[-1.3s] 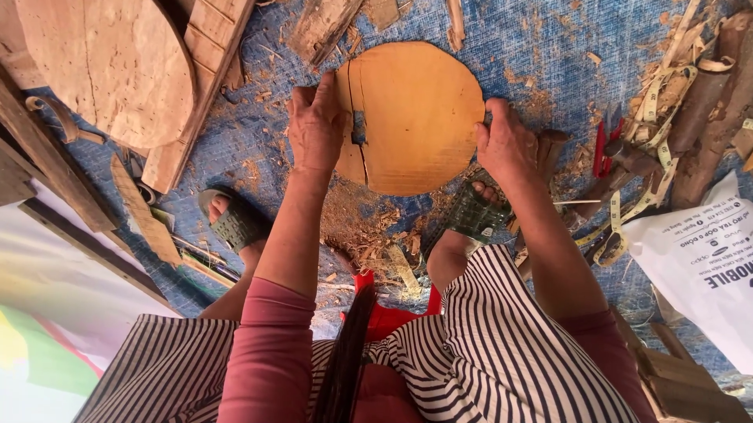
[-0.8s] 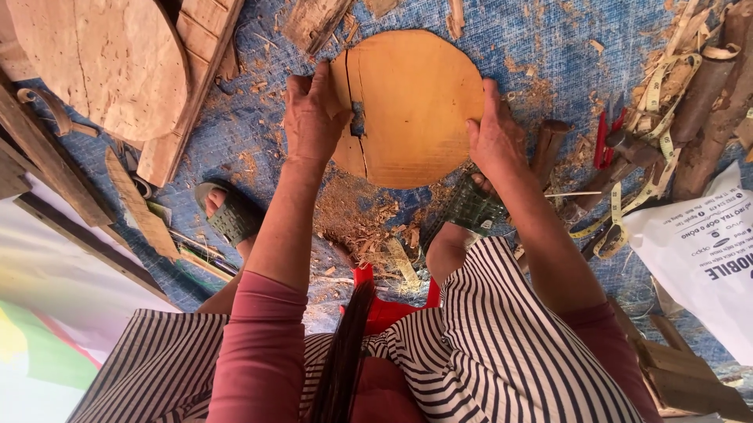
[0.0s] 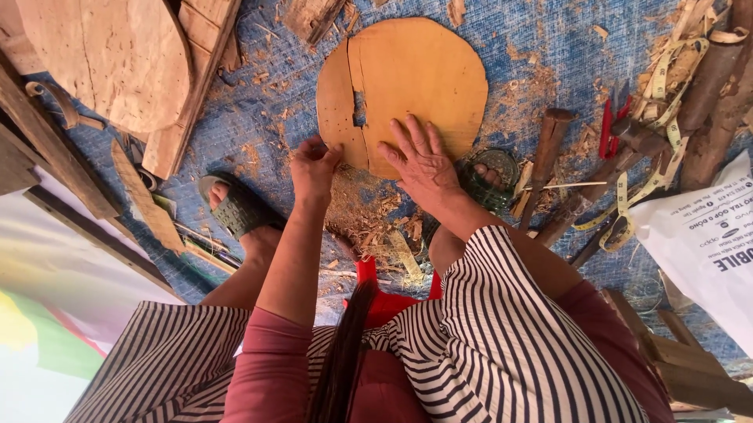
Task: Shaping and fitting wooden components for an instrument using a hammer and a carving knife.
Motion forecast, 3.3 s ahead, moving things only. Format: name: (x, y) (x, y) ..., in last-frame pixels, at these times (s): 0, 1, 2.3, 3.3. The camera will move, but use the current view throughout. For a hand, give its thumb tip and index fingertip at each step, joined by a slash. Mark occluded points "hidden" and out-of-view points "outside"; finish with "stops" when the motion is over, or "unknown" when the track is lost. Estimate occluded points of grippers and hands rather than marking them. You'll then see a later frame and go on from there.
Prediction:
left hand: (341, 143)/(328, 139) (325, 132)/(316, 119) (355, 113)/(310, 75) (357, 113)/(310, 73)

